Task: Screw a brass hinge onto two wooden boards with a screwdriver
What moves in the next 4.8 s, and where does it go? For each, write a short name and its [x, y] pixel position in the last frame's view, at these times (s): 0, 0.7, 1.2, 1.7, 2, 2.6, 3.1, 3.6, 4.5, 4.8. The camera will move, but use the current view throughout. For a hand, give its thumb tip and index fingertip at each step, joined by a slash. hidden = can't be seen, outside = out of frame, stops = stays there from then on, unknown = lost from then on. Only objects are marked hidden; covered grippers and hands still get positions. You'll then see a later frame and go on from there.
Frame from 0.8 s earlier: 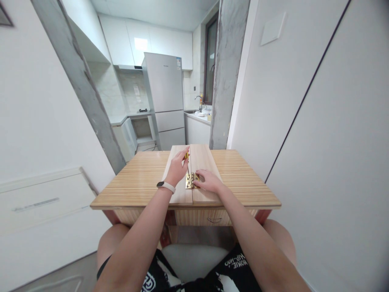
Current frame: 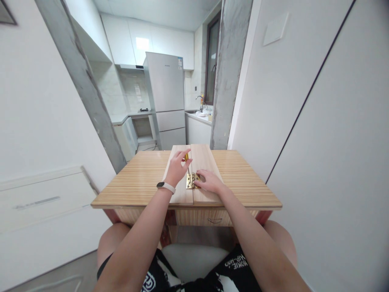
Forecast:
yellow and black screwdriver: [188, 162] [187, 162] [184, 160] [180, 158] [182, 161] [183, 163] [187, 164] stops
left hand: [189, 160]/[191, 149] [188, 159]/[190, 148] [187, 157]/[186, 148] [181, 154]/[180, 146] [184, 157]/[183, 149] [184, 160]/[185, 150] [186, 159]/[190, 150] [183, 158]/[187, 149] [188, 159]/[192, 152] [188, 158]/[191, 150]
right hand: [195, 182]/[195, 174] [190, 175]/[191, 170] [189, 173]/[188, 174] [188, 169]/[186, 170] [194, 168]/[193, 169] [203, 174]/[203, 174] stops

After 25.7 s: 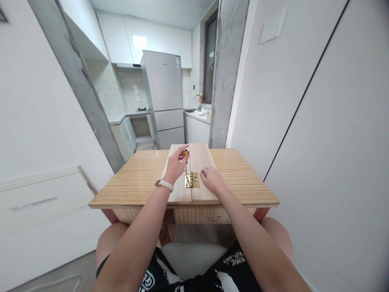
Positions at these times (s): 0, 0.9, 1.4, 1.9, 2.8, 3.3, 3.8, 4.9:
small dark screw: hidden hidden hidden [189, 176] [183, 171] [182, 170] [182, 170] hidden
left hand: [188, 156]/[189, 147] [190, 158]/[192, 149] [186, 156]/[189, 148] [183, 157]/[187, 155] [184, 170]/[183, 172] [176, 165]/[180, 163] [181, 152]/[181, 148] [192, 157]/[195, 151]

